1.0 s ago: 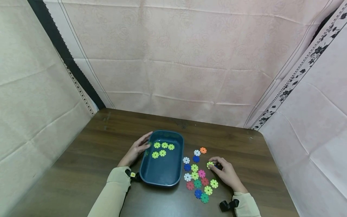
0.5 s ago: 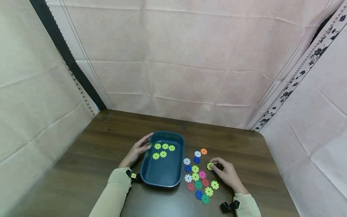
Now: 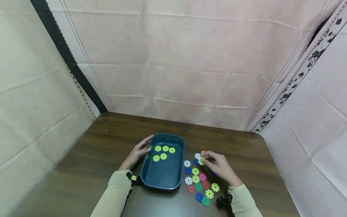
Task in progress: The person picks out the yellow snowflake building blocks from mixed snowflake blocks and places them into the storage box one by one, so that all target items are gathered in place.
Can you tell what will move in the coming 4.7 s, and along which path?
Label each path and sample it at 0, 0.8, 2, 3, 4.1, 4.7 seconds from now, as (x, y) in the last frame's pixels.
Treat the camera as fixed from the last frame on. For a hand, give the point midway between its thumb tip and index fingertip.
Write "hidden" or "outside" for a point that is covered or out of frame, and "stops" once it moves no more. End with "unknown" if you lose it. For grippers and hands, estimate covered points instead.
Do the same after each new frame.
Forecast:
yellow snowflake block: (201, 161) (171, 158) stops
right hand: (199, 159) (168, 155) (193, 159) (196, 170) (198, 167) (198, 167)

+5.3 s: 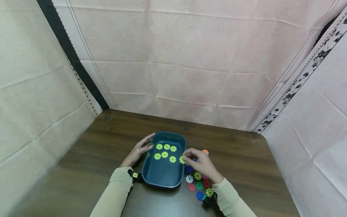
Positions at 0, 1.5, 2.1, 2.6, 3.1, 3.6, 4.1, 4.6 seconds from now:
yellow snowflake block: (183, 160) (156, 168) stops
right hand: (181, 158) (155, 157) (160, 157) (165, 159) (183, 157) (204, 164) (198, 173) (197, 175)

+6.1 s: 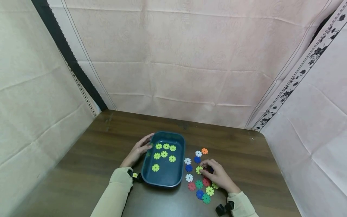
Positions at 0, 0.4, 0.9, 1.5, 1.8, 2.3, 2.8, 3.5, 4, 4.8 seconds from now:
yellow snowflake block: (199, 170) (200, 170) (198, 167) (184, 159) (171, 159) (164, 164) stops
right hand: (199, 169) (199, 169) (198, 166) (183, 158) (170, 159) (162, 162) (162, 159) (164, 157) (166, 157) (168, 158)

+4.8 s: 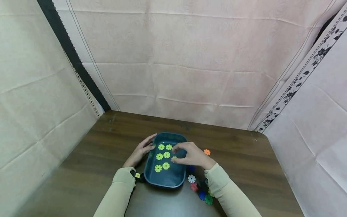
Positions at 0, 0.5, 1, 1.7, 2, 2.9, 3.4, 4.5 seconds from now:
right hand: (171, 158) (178, 161) (192, 161) (213, 172) (217, 176) (220, 185) (218, 184) (218, 177)

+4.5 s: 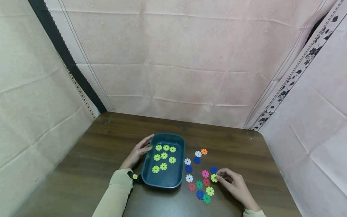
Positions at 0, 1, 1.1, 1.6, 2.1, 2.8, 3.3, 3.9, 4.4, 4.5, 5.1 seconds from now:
yellow snowflake block: (214, 178) (177, 163) (174, 164) (171, 167) stops
right hand: (215, 176) (176, 162) (173, 162) (168, 164) (168, 165) (168, 164) (175, 151) (193, 148) (206, 156) (206, 157) (216, 181)

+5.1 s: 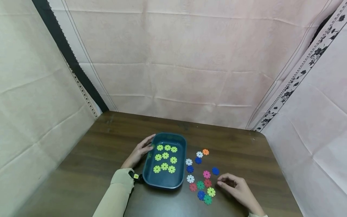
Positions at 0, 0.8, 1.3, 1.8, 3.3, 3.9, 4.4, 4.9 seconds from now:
yellow snowflake block: (211, 192) (211, 192) (212, 191) (212, 185) (164, 174) stops
right hand: (217, 182) (211, 191) (212, 191) (214, 184) (163, 172) stops

